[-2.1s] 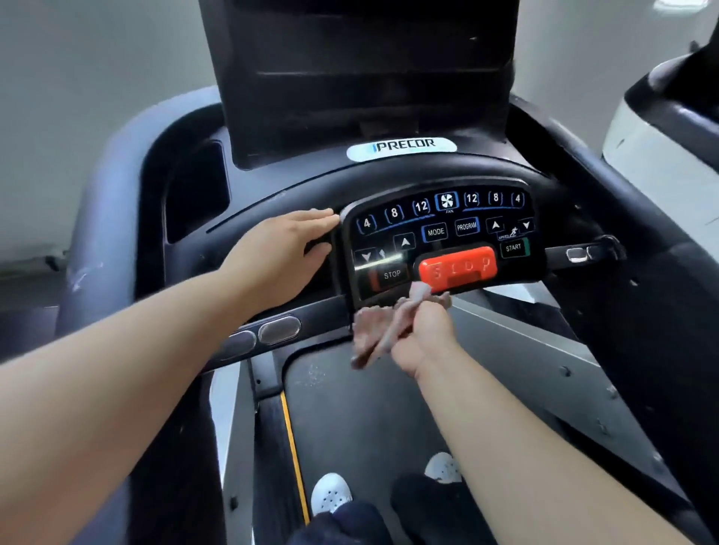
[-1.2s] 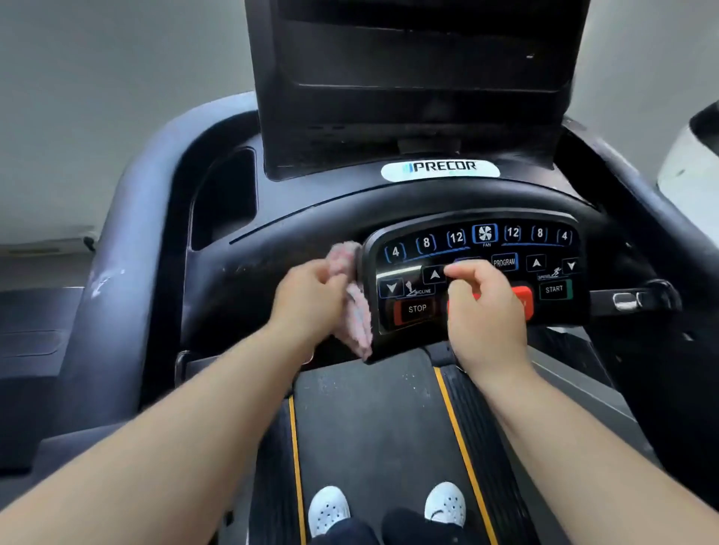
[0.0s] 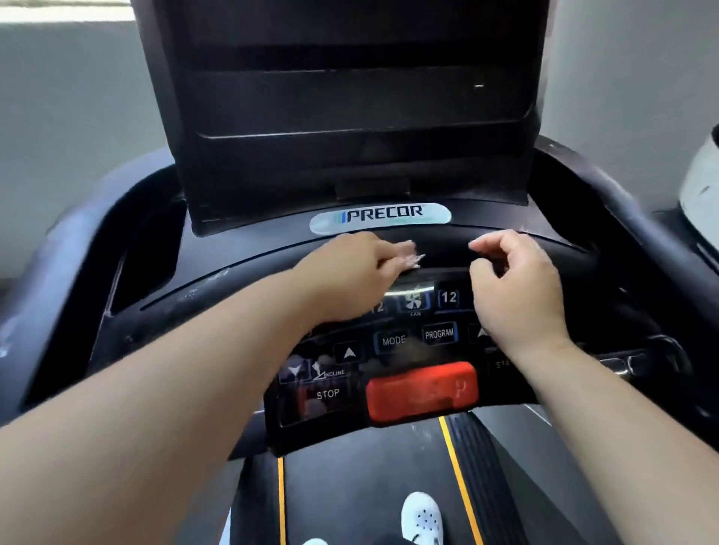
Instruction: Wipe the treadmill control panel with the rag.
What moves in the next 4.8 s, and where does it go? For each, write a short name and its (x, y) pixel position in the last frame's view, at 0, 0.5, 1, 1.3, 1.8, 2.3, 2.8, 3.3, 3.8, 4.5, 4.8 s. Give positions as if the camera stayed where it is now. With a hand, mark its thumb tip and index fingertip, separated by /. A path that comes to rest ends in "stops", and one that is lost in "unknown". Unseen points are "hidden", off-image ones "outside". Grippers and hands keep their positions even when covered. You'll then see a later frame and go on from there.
pink and grey striped rag: (409, 262) (469, 259) (521, 265) (548, 300) (545, 316) (543, 327) (547, 310) (575, 327) (558, 388) (541, 405) (552, 400)
left hand: (408, 252)/(411, 260) (487, 252)/(463, 267) (509, 237)/(509, 240) (494, 251)/(488, 255) (509, 256)/(501, 261) (508, 255)/(505, 264) (511, 258)/(506, 265) (510, 260)/(505, 260) (463, 368)/(487, 334) (464, 373)/(476, 337) (461, 371)/(471, 338)
right hand: (482, 260)/(468, 245) (572, 223)/(549, 209) (524, 247)/(516, 250) (542, 296)/(529, 310) (541, 296)/(549, 336) (538, 323)/(541, 340) (554, 335)/(556, 347) (581, 346)/(567, 354) (557, 412)/(562, 387) (564, 391)/(541, 377) (550, 396)/(562, 391)

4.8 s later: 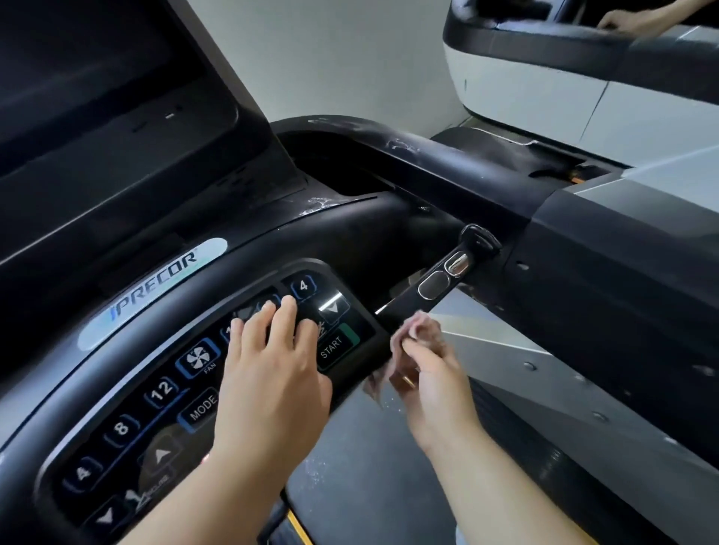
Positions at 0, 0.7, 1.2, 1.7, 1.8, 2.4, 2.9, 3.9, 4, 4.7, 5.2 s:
pink and grey striped rag: (404, 346) (416, 265) (446, 295) (428, 298) (445, 283) (442, 280) (444, 268) (449, 269) (434, 282) (457, 263) (460, 260)
left hand: (299, 385)/(293, 348) (310, 361)/(307, 327) (452, 268)/(427, 269) (432, 292)/(409, 285) (442, 272)/(429, 266) (450, 275)/(430, 278) (444, 310)/(442, 263) (415, 313)/(402, 287) (417, 312)/(400, 298) (417, 306)/(408, 286) (387, 318)/(395, 302)
right hand: (402, 343)/(406, 333) (440, 267)/(415, 265) (534, 238)/(511, 214) (515, 232)/(512, 181) (515, 232)/(513, 178) (513, 237)/(513, 182) (520, 229)/(507, 188) (448, 280)/(469, 257) (433, 288)/(459, 265) (488, 227)/(458, 236) (462, 221)/(475, 227)

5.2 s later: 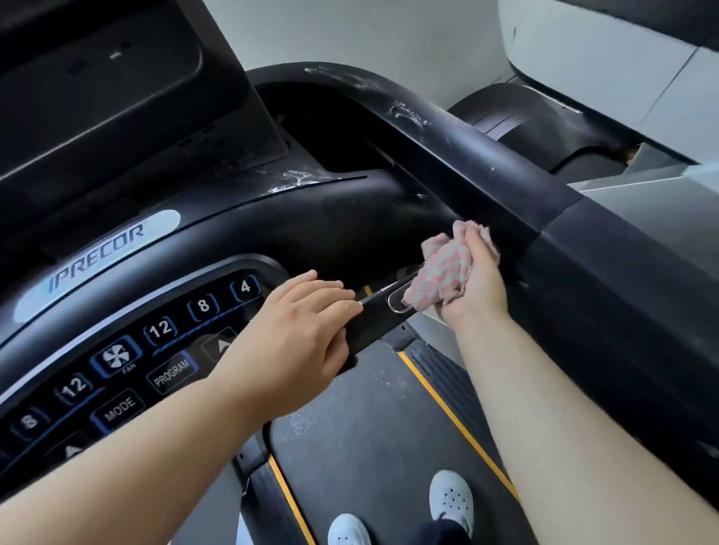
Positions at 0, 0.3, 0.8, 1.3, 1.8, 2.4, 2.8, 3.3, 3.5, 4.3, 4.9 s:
pink and grey striped rag: (447, 267) (398, 304) (400, 334) outside outside outside outside outside outside outside outside
left hand: (340, 333)/(356, 312) (336, 340)/(354, 320) (325, 329)/(333, 301) outside outside outside outside outside outside outside outside
right hand: (457, 222)/(472, 231) (407, 265)/(393, 270) (384, 308)/(378, 320) outside outside outside outside outside outside outside outside

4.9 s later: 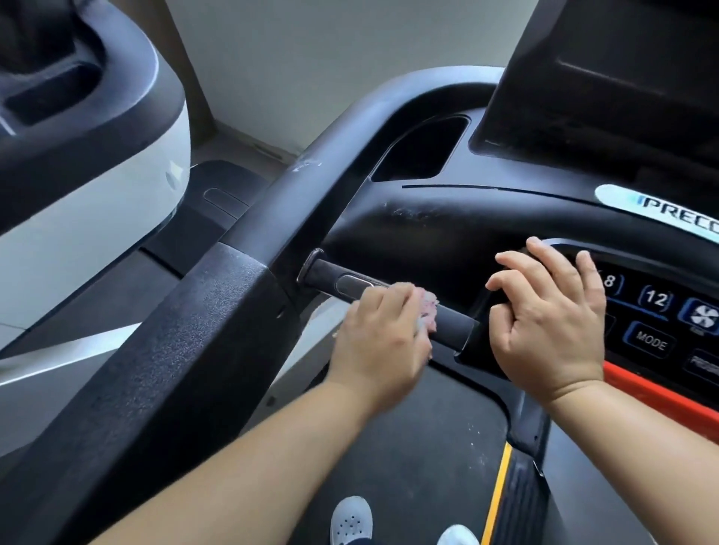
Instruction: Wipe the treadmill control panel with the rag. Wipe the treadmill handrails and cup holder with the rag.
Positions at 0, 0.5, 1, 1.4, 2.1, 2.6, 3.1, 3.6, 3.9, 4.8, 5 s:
pink and grey striped rag: (420, 309) (434, 320) (435, 316) (339, 293) (389, 303) (350, 275) (441, 316) (494, 240) outside outside outside
left hand: (416, 320)/(418, 304) (480, 302)/(466, 316) (422, 291)/(425, 302) (332, 295)/(339, 280) (368, 291)/(382, 278) (359, 260)/(337, 252) (477, 299)/(468, 310) (505, 191)/(496, 223) outside outside outside
right hand: (507, 296)/(496, 284) (504, 297)/(495, 287) (504, 297)/(494, 286) (508, 298)/(494, 286) (506, 299)/(493, 285) (502, 297)/(492, 287) (501, 294)/(493, 287) (531, 300)/(519, 259) outside outside outside

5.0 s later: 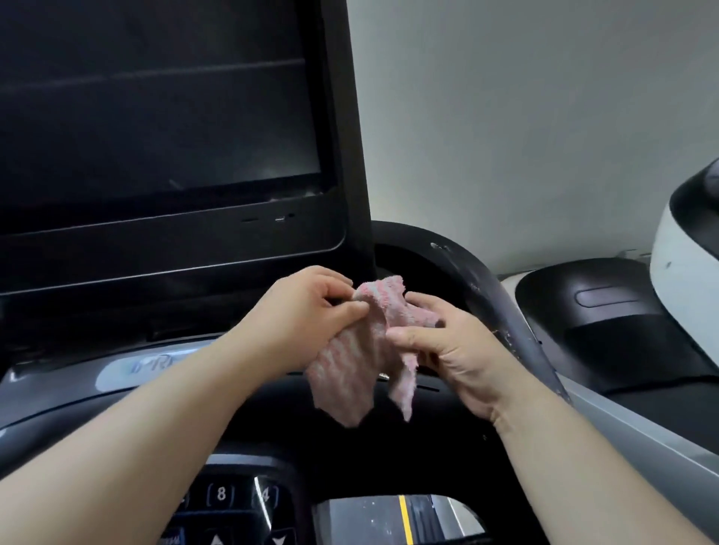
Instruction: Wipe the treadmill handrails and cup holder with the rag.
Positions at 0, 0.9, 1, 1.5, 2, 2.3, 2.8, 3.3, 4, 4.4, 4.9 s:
pink and grey striped rag: (368, 346) (381, 333) (385, 318) (390, 271) (444, 315) (455, 398) (452, 426) (411, 405) (436, 392) (382, 386) (364, 349)
left hand: (366, 302)/(367, 312) (331, 347)/(341, 330) (332, 353)/(341, 330) (335, 357)/(332, 341) (336, 358)/(330, 341) (336, 359)/(332, 344) (343, 358)/(333, 344) (347, 354)/(332, 343) (307, 332)/(341, 328) (302, 332)/(340, 325) (291, 331)/(333, 323)
right hand: (387, 338)/(389, 303) (386, 359)/(392, 312) (393, 348)/(390, 304) (406, 299)/(393, 275) (452, 329)/(450, 322) (467, 428)/(472, 372) (416, 414)/(460, 383) (371, 402)/(385, 361) (412, 366)/(421, 350) (331, 399)/(339, 357) (325, 356)/(311, 351)

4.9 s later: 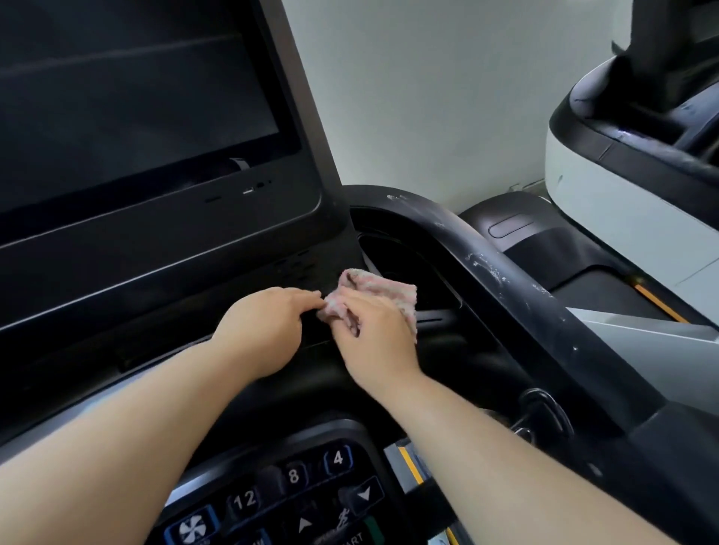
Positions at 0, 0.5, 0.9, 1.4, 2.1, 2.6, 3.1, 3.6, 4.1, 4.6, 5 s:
pink and grey striped rag: (373, 300) (366, 307) (380, 312) (389, 293) (442, 299) (395, 240) (424, 307) (407, 297) (379, 265) (414, 298) (456, 371)
left hand: (291, 308)/(328, 289) (280, 307)/(313, 308) (284, 306)/(322, 297) (303, 323)/(342, 285) (351, 296)/(369, 290) (355, 312)/(369, 287) (352, 315)/(367, 284) (357, 313)/(369, 283) (347, 316)/(369, 285) (349, 306)/(371, 297) (441, 365)/(462, 320)
right hand: (336, 319)/(321, 319) (328, 328)/(332, 291) (364, 333)/(348, 313) (366, 256)/(356, 243) (412, 304)/(438, 302) (399, 261)/(384, 260) (420, 296)/(434, 304) (398, 280)/(390, 278) (379, 252)/(361, 249) (418, 318)/(398, 318) (501, 380)/(472, 346)

